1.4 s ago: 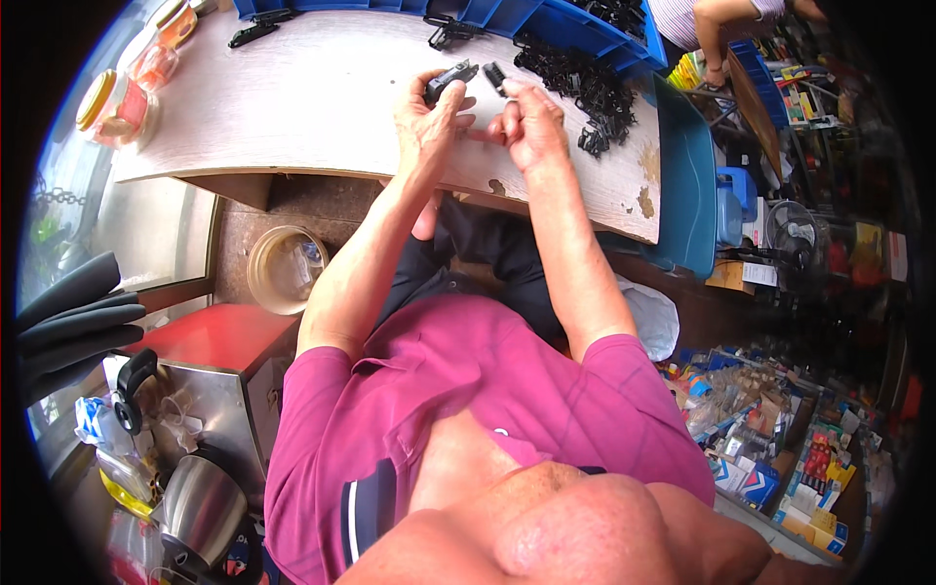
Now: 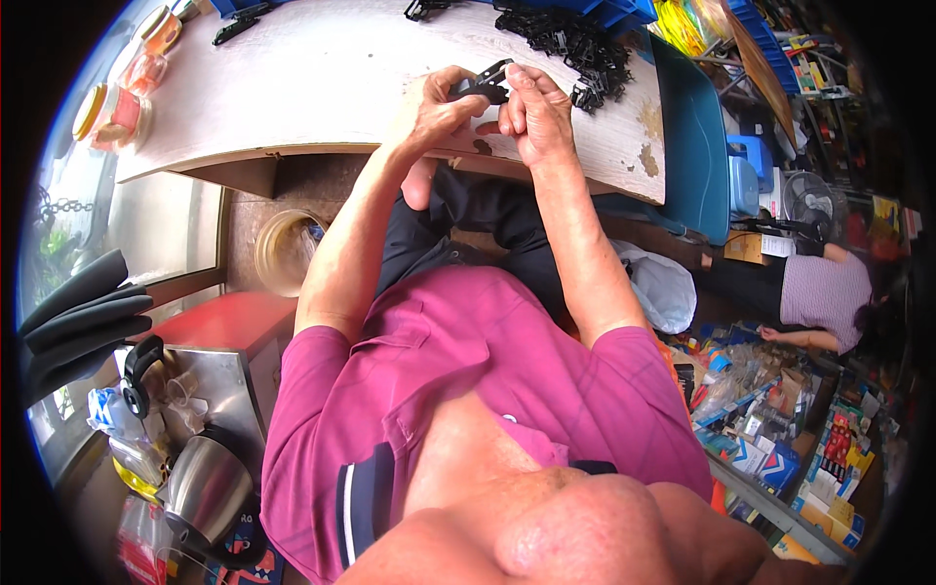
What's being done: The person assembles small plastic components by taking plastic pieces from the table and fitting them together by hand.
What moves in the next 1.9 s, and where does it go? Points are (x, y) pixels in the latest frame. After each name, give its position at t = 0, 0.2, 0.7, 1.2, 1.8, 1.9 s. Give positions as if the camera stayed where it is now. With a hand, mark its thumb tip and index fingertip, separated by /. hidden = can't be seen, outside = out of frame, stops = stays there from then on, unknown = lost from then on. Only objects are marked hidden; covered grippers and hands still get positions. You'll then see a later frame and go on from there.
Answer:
black plastic housing: (475, 91) (473, 89) (484, 86) (502, 95) hidden hidden
left hand: (482, 102)/(481, 93) (479, 100)/(478, 94) (474, 78)/(472, 83) (488, 82)/(493, 83) (557, 100)/(554, 90) (555, 100)/(551, 90)
right hand: (512, 72)/(506, 76) (511, 75)/(505, 77) (505, 75)/(502, 96) (530, 87)/(518, 109) (686, 136)/(671, 140) (674, 132)/(662, 137)

